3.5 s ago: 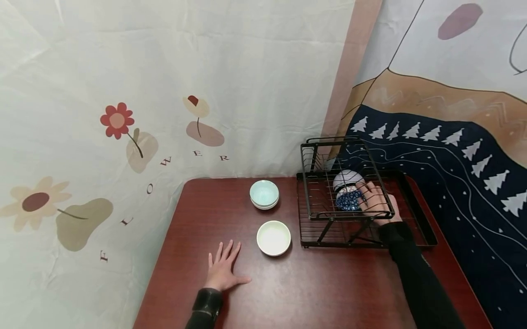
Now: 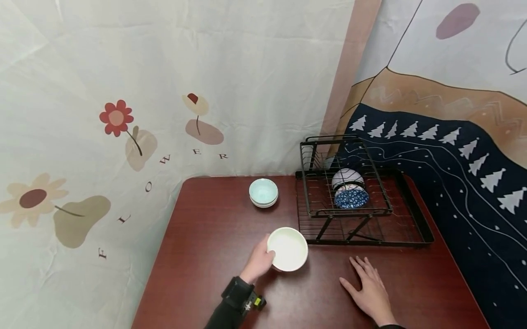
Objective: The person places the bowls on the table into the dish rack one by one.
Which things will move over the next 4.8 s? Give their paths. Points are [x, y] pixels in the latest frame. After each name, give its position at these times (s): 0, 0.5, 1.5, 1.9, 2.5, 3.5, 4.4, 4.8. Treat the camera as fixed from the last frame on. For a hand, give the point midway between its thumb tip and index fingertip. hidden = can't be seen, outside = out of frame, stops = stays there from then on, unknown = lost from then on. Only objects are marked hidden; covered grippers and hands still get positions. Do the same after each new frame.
cream bowl: [287, 249] [303, 260] [321, 266] [359, 268] [387, 269] [362, 203] hidden hidden
left hand: [274, 244] [294, 257] [302, 255] [262, 251] [254, 259] unknown
right hand: [348, 271] [348, 267] [334, 268] [372, 272] [407, 272] [374, 202] unknown

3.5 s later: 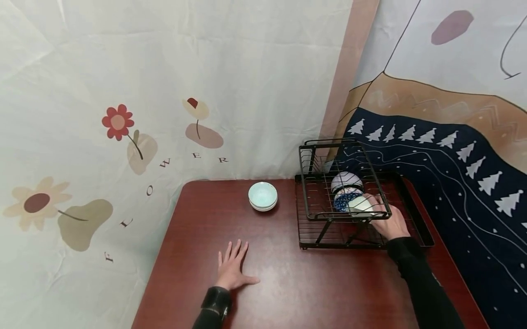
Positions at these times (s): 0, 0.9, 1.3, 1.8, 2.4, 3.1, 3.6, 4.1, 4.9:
cream bowl: [361, 206] hidden hidden [348, 206] [349, 206] stops

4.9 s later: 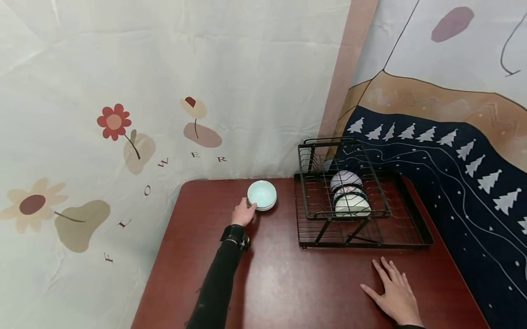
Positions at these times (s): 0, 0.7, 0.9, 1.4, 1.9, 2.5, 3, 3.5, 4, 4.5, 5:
light blue bowl: [262, 194] [265, 230] [270, 237] [271, 236] [264, 232] [294, 258] [297, 260] [309, 270] [309, 269] [365, 269] [406, 242]
cream bowl: [263, 207] [267, 247] [271, 254] [271, 244] stops
left hand: [253, 201] [253, 227] [257, 233] [261, 230] [256, 228] [286, 251] [289, 254] [300, 261] [306, 259] [261, 243] [248, 253]

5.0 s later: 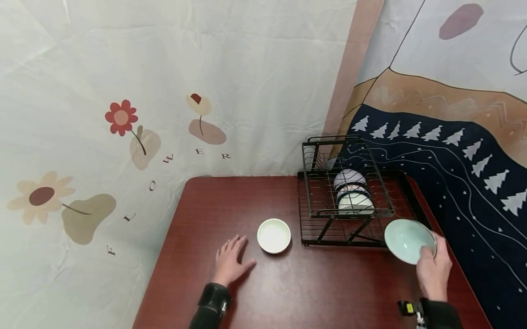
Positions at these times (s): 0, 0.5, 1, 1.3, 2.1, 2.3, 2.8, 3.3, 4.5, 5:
light blue bowl: [409, 241] [372, 221] [360, 216] [354, 213] [353, 216] [353, 216] [352, 216] [352, 216] [357, 216] [357, 216]
right hand: [430, 239] [389, 220] unknown

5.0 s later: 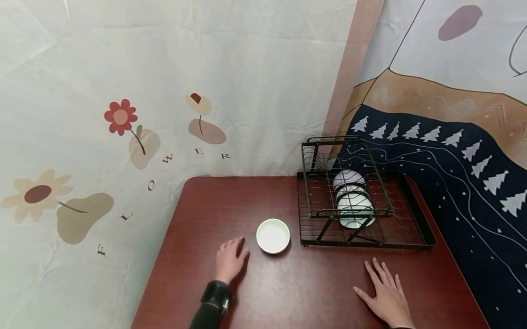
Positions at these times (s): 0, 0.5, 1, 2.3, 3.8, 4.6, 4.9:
cream bowl: [273, 236] [274, 237] [280, 253] [310, 272] [392, 266] [379, 229] [362, 226]
left hand: [247, 243] [266, 240] [272, 252] [302, 270] [248, 260] stops
right hand: [362, 276] [362, 276] [362, 276] [320, 268] [408, 267] [395, 228] [380, 228]

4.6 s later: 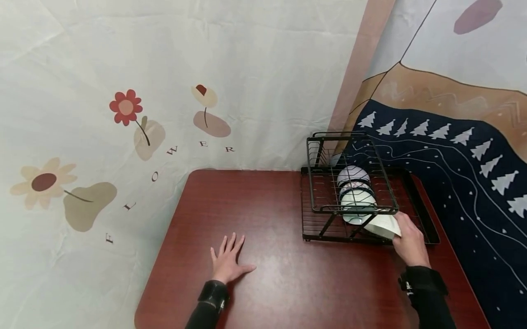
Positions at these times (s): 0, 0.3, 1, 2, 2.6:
cream bowl: [383, 227] [366, 223] stops
right hand: [399, 226] [384, 226] [376, 218] [375, 219] [380, 226]

